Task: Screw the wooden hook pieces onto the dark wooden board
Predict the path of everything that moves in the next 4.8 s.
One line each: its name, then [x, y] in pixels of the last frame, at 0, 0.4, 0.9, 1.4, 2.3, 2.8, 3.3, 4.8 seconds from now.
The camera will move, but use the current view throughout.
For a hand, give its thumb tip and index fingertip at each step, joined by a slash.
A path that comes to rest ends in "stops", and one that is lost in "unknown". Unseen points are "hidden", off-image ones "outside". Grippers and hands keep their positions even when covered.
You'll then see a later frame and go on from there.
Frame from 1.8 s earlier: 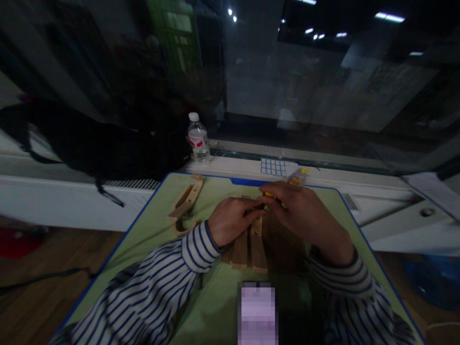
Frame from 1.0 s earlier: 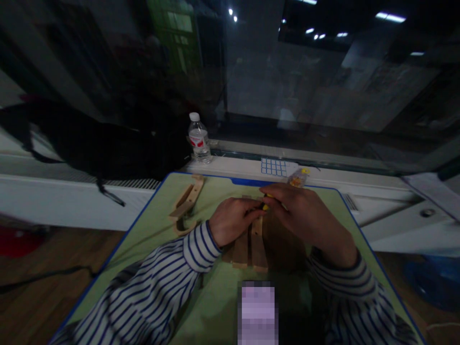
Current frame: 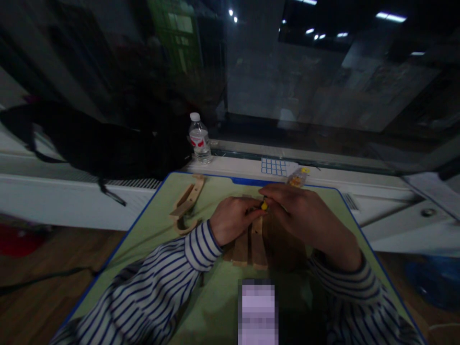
right hand: [273, 204]/[259, 196] [269, 201]/[260, 194] [268, 202]/[260, 188] [271, 202]/[260, 192] [271, 205]/[257, 193] [266, 202]/[258, 193] [268, 206]/[258, 186] [268, 206]/[253, 198]

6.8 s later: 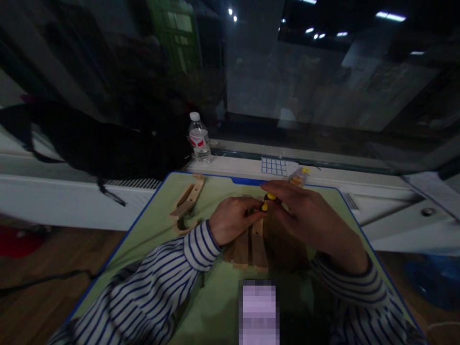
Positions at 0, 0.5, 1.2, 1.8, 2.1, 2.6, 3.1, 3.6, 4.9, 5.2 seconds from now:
left hand: [264, 213]/[264, 209] [262, 213]/[267, 213] [263, 213]/[264, 210] [260, 235]/[258, 229] [263, 272]/[264, 265] [265, 271]/[265, 269] [265, 271]/[269, 274] [263, 214]/[260, 203] [264, 213]/[263, 208] [263, 213]/[263, 211]

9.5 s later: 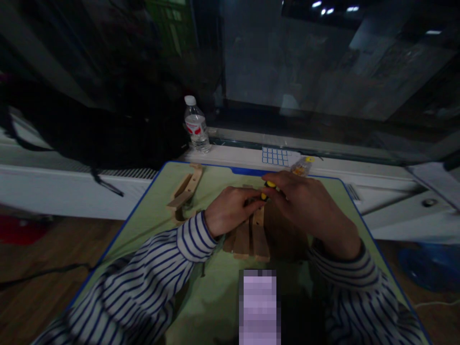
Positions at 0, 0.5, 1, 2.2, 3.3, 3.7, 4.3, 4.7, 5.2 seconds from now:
left hand: [263, 203]/[266, 200] [264, 205]/[265, 202] [259, 205]/[260, 205] [264, 265]/[259, 266] [265, 266]/[263, 270] [266, 266]/[264, 268] [265, 204]/[259, 200] [264, 202]/[262, 203] [265, 203]/[264, 199]

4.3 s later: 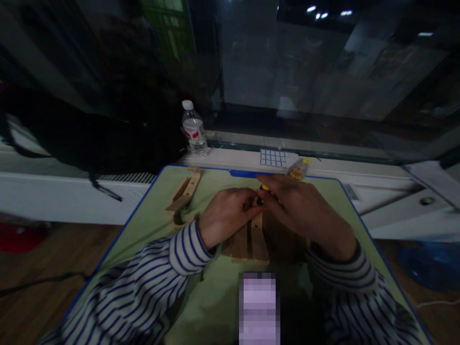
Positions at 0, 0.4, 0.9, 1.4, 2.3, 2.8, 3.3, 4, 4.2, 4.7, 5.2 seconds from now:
left hand: [263, 206]/[257, 202] [262, 204]/[260, 205] [263, 205]/[263, 201] [262, 206]/[265, 202] [262, 206]/[267, 204] [265, 208]/[264, 201] [264, 205]/[265, 203] [264, 206]/[265, 203] [263, 206]/[265, 204] [262, 206]/[269, 205] [262, 207]/[265, 205]
right hand: [264, 196]/[256, 179] [266, 199]/[255, 180] [269, 197]/[257, 185] [266, 196]/[262, 187] [266, 193]/[260, 185] [266, 195]/[264, 188] [273, 197]/[257, 187] [268, 195]/[264, 188] [269, 200]/[259, 183] [268, 197]/[263, 189] [268, 200]/[259, 185]

